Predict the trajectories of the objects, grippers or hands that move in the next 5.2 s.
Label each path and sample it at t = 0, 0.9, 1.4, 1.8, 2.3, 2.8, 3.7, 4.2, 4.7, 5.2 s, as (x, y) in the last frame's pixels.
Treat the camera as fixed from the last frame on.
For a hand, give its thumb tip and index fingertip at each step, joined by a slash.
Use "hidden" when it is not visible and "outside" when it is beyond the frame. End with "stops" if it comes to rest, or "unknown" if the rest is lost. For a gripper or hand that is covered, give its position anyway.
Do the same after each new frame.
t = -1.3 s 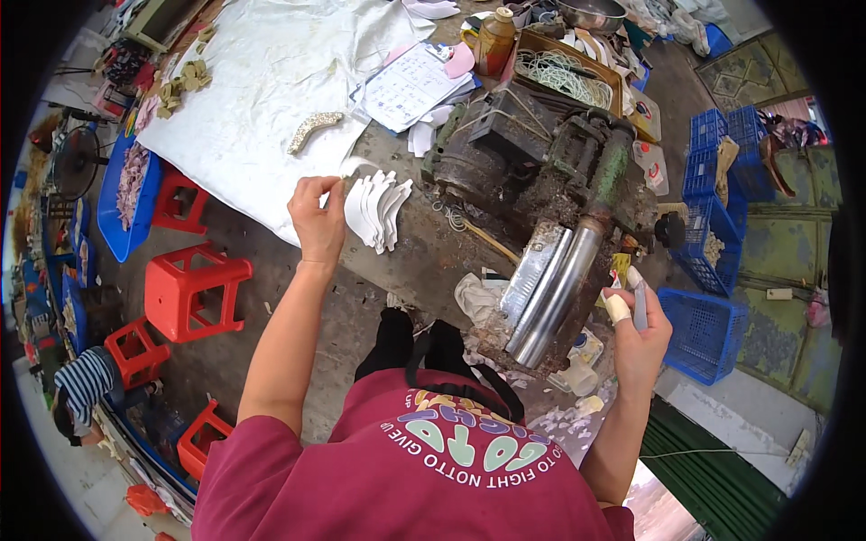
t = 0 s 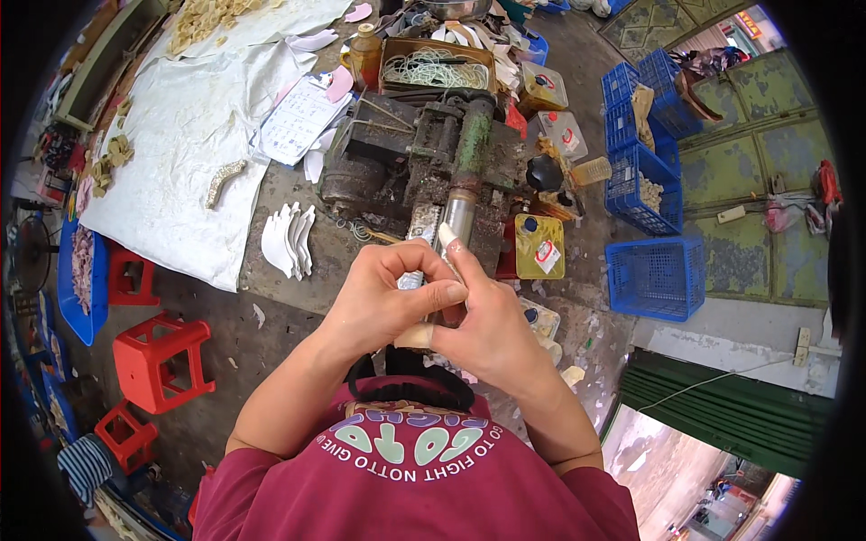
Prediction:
curved gold glitter strip: hidden (437, 269) (444, 268) (443, 280) (429, 259) (355, 280) (397, 263) (509, 284) (418, 277) (402, 264)
white backing paper: hidden hidden hidden hidden hidden hidden (556, 291) (552, 275) (526, 253) (527, 310)
left hand: (456, 284)/(451, 288) (443, 286)/(445, 292) (445, 281)/(445, 292) (438, 289)/(443, 296) (416, 276)/(424, 278) (348, 288)/(355, 290) (324, 240)/(325, 244) (439, 282)/(440, 257) (405, 268)/(404, 258) (385, 274)/(388, 258)
right hand: (417, 332)/(455, 239) (406, 336)/(445, 231) (402, 347)/(444, 235) (403, 350)/(428, 237) (452, 287)/(455, 261) (377, 301)/(377, 291) (652, 255)/(627, 225) (533, 288)/(553, 225) (504, 260)/(515, 224) (532, 249)/(526, 234)

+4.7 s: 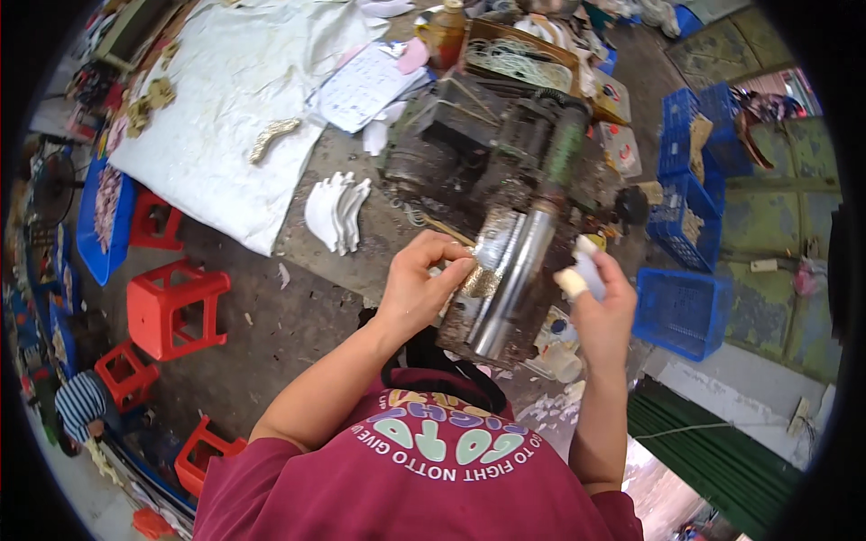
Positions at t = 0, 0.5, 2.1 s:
curved gold glitter strip: (478, 279) (461, 261) (529, 301)
white backing paper: (590, 275) (582, 334) hidden
left hand: (466, 267)/(466, 255) (441, 267)/(448, 252) (474, 272)/(476, 257)
right hand: (567, 278)/(584, 243) (600, 274)/(595, 257) (543, 292)/(544, 254)

